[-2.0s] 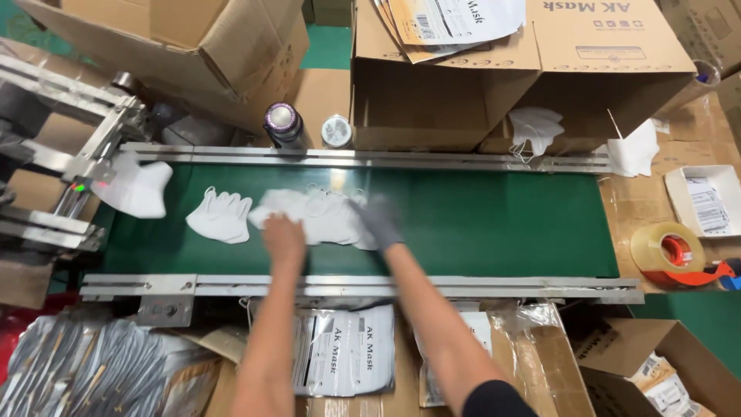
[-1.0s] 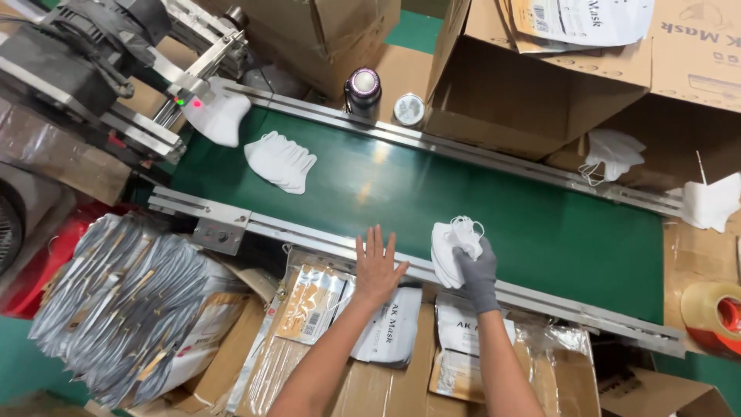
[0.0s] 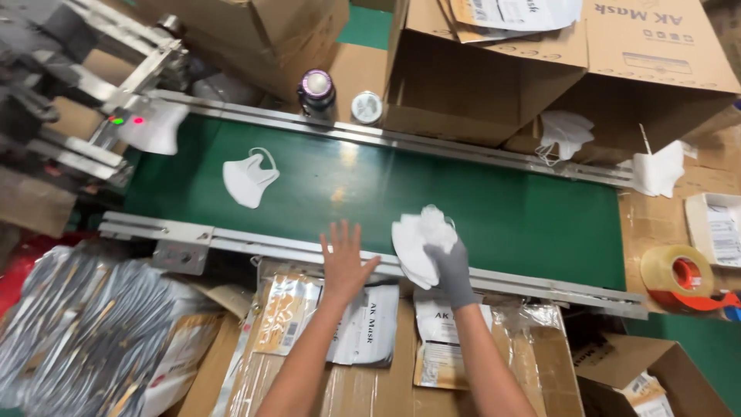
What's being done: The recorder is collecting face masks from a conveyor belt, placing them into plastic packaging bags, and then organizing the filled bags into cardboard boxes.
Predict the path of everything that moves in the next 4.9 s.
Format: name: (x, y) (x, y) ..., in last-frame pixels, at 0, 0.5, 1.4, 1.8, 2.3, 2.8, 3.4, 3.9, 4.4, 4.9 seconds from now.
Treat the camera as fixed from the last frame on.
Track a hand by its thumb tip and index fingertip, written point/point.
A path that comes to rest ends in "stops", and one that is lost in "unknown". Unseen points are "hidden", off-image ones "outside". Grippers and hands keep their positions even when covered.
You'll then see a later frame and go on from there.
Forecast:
stack of white face masks: (421, 244) (423, 248) (422, 248) (424, 248) (423, 245) (378, 228) (367, 250) (389, 267) (395, 305) (421, 315)
left hand: (374, 253)/(355, 225) (378, 255)/(356, 222) (381, 257)/(357, 225) (382, 256)/(359, 225) (316, 188)/(292, 177) (372, 255)/(359, 212) (374, 258)/(368, 231) (337, 327)/(332, 327) (338, 315)/(333, 318) (334, 313)/(333, 310)
right hand: (428, 245)/(437, 227) (427, 250)/(436, 231) (428, 250)/(437, 234) (429, 249)/(437, 232) (431, 246)/(438, 226) (387, 233)/(403, 196) (365, 259)/(382, 221) (393, 275)/(398, 256) (402, 311)/(408, 290) (426, 322)/(431, 300)

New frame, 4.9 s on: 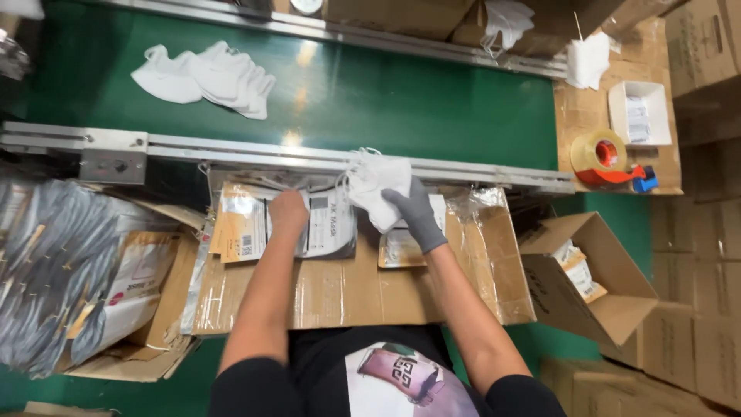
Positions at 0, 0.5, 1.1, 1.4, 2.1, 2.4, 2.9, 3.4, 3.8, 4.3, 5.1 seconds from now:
stack of white face masks: (377, 188) (314, 204) (320, 216) hidden hidden hidden hidden hidden hidden hidden hidden
stack of white face masks: (229, 81) (229, 81) (229, 81) (229, 81) (229, 81) (229, 81) (229, 81) (229, 81) (229, 81) (276, 43) (358, 57)
AK Mask plastic bag: (287, 222) (276, 228) (296, 159) (326, 174) (337, 215) (322, 205) (434, 150) (405, 210) stops
left hand: (294, 210)/(293, 208) (290, 206)/(287, 204) (302, 182)/(302, 172) (326, 209)/(332, 216) (321, 184)/(318, 179) (299, 150)/(286, 159) (369, 220)/(363, 206) (384, 198)/(382, 193) (344, 186)/(336, 158) (257, 87)/(247, 81) (258, 73)/(227, 53)
right hand: (382, 192)/(386, 175) (328, 202)/(323, 195) (337, 186)/(334, 176) (345, 185)/(348, 166) (345, 209)/(356, 206) (342, 213)/(344, 216) (432, 176)/(434, 162) (414, 164)/(428, 147) (374, 160)/(378, 157) (284, 80)/(318, 76) (365, 90)/(368, 82)

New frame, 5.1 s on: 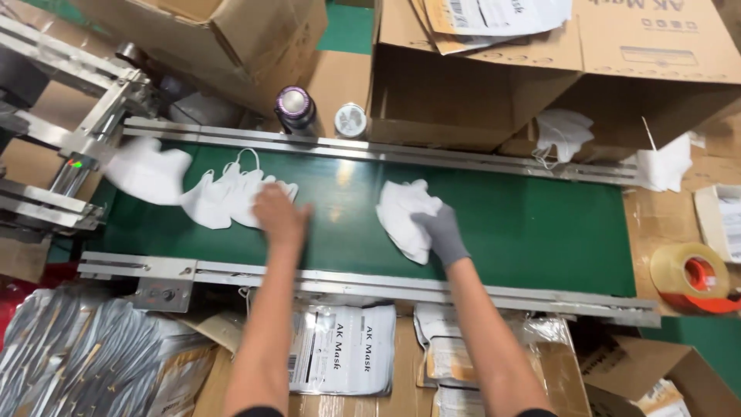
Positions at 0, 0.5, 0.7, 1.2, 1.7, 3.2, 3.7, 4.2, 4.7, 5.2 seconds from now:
stack of white face masks: (406, 217) (390, 241) (396, 268) (427, 271) (427, 265) (371, 277) (384, 313) (350, 364) outside hidden
AK Mask plastic bag: (330, 349) (330, 349) (330, 349) (330, 349) (330, 349) (330, 349) (329, 352) (310, 366) (335, 351) (371, 299)
left hand: (310, 207)/(283, 192) (358, 245)/(339, 235) (367, 247)/(344, 229) (388, 282)/(358, 247) (369, 241)/(346, 234) (364, 284)/(339, 246) (354, 339)/(352, 337) (351, 356)/(346, 346) (376, 336)/(373, 337) (385, 343)/(404, 343)
right hand: (413, 216)/(416, 204) (400, 239)/(400, 224) (402, 264)/(403, 246) (433, 258)/(437, 248) (435, 258)/(440, 248) (376, 266)/(383, 230) (394, 297)/(400, 273) (371, 337)/(364, 323) (369, 350)/(376, 326) (391, 322)/(391, 307)

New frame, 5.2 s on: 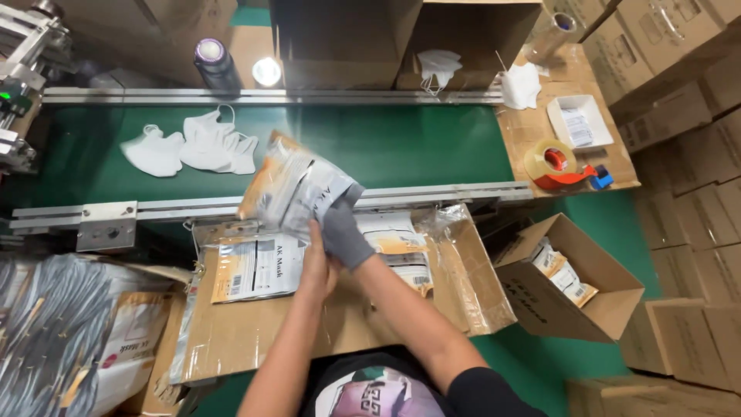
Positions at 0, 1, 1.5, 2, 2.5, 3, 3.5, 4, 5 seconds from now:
stack of white face masks: (219, 144) (219, 144) (219, 144) (219, 144) (264, 108) (313, 111) (296, 127) (329, 140) (352, 150)
AK Mask plastic bag: (296, 191) (313, 244) (398, 251) (404, 264) stops
left hand: (315, 230)/(334, 235) (301, 197)/(294, 203) (308, 211)/(311, 209) (320, 207)/(319, 202) (325, 164)/(306, 142) (263, 149)/(242, 137) (284, 174)/(269, 169) (310, 183)/(297, 176) (323, 210)/(292, 180)
right hand: (317, 210)/(315, 200) (320, 234)/(320, 233) (414, 245)/(411, 229) (359, 200)/(365, 189) (349, 166)/(346, 168) (330, 145)/(329, 137) (311, 165)/(309, 156) (347, 171)/(350, 161) (372, 185)/(374, 173)

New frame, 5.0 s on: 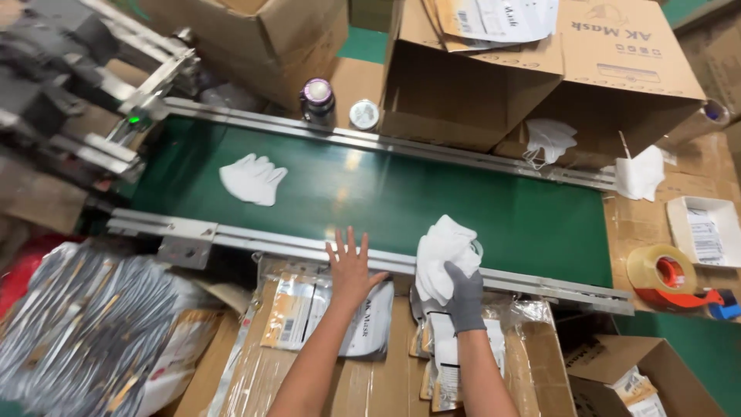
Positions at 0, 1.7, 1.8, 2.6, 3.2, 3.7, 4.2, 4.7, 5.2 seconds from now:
stack of white face masks: (446, 257) hidden hidden (466, 230) (375, 241) (366, 256) (379, 259) (390, 298) (341, 342)
AK Mask plastic bag: (324, 315) (324, 315) (324, 315) (324, 315) (324, 315) (324, 315) (324, 315) (319, 334) (308, 338)
left hand: (386, 275)/(363, 235) (377, 292)/(361, 230) (382, 290)/(365, 230) (315, 210)/(304, 206) (362, 252)/(355, 229) (356, 259)/(348, 242) (362, 270)/(358, 246) (344, 320)/(343, 320) (330, 334)/(330, 327)

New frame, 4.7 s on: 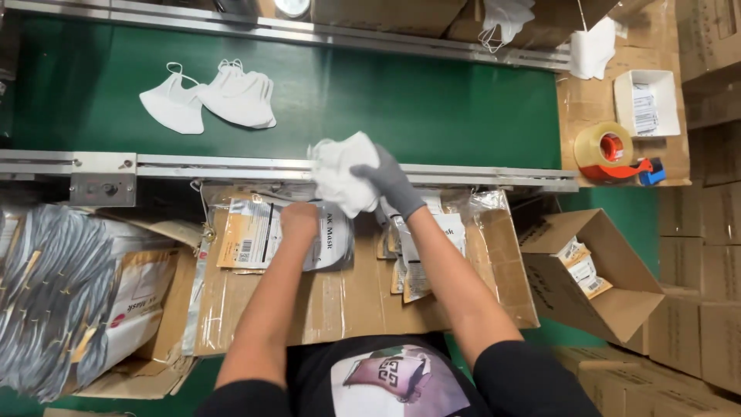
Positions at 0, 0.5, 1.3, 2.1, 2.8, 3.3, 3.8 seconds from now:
stack of white face masks: (345, 173) (301, 223) hidden hidden hidden hidden hidden
AK Mask plastic bag: (284, 235) (272, 239) (304, 168) (355, 206) (381, 255) (329, 211) (516, 186)
left hand: (308, 220)/(307, 220) (295, 233)/(293, 226) (310, 178)/(296, 165) (333, 199)/(316, 184) (350, 185)/(341, 189) (279, 146)/(279, 143) (363, 188)/(353, 171)
right hand: (354, 167)/(357, 149) (316, 214)/(308, 211) (339, 179)/(339, 170) (354, 178)/(351, 161) (359, 202)/(351, 188) (358, 224)/(362, 230) (496, 205)/(513, 183)

